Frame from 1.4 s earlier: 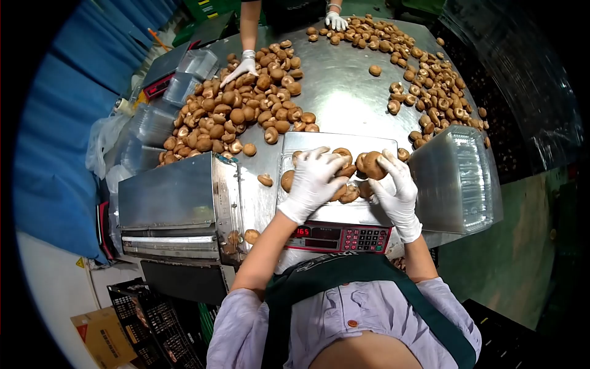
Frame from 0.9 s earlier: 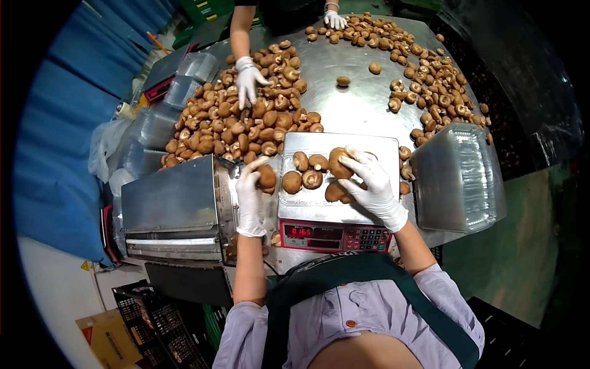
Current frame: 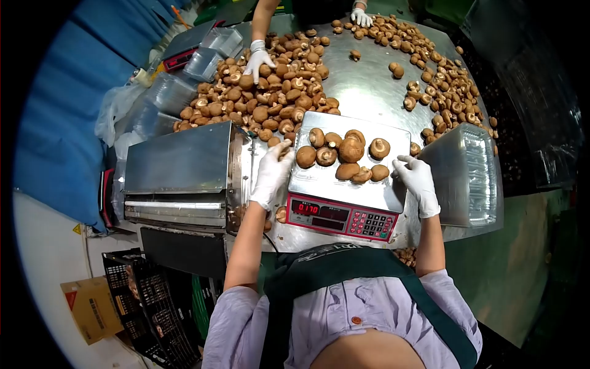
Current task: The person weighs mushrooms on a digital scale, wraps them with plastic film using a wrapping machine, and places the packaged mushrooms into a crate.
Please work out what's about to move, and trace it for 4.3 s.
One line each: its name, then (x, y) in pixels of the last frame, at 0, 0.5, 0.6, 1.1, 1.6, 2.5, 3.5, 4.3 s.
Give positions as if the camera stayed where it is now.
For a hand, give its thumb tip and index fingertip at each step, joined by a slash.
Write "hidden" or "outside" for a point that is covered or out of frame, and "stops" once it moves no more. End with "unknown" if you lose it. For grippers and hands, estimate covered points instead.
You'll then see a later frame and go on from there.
clear plastic tray of mushrooms: (343, 158) (320, 158) (296, 161) (171, 164) (156, 170) (156, 170) (162, 168) (176, 268)
clear plastic wrapping film: (175, 207) (175, 207) (175, 207) (175, 207) (173, 201) (152, 143) (179, 165) (192, 258)
large brown mushroom: (351, 149) (338, 154) (319, 161) (172, 157) (160, 164) (160, 164) (166, 164) (182, 264)
left hand: (293, 152)/(289, 141) (266, 153)/(267, 136) (244, 157)/(245, 137) (146, 170)/(148, 156) (131, 208)/(134, 204) (118, 145)/(110, 133) (142, 167)/(145, 170) (150, 258)/(154, 263)
right hand: (395, 161)/(398, 159) (373, 172)/(376, 174) (355, 173)/(358, 175) (204, 155)/(211, 156) (189, 201)/(189, 191) (171, 121)/(160, 108) (189, 160)/(200, 162) (207, 263)/(218, 266)

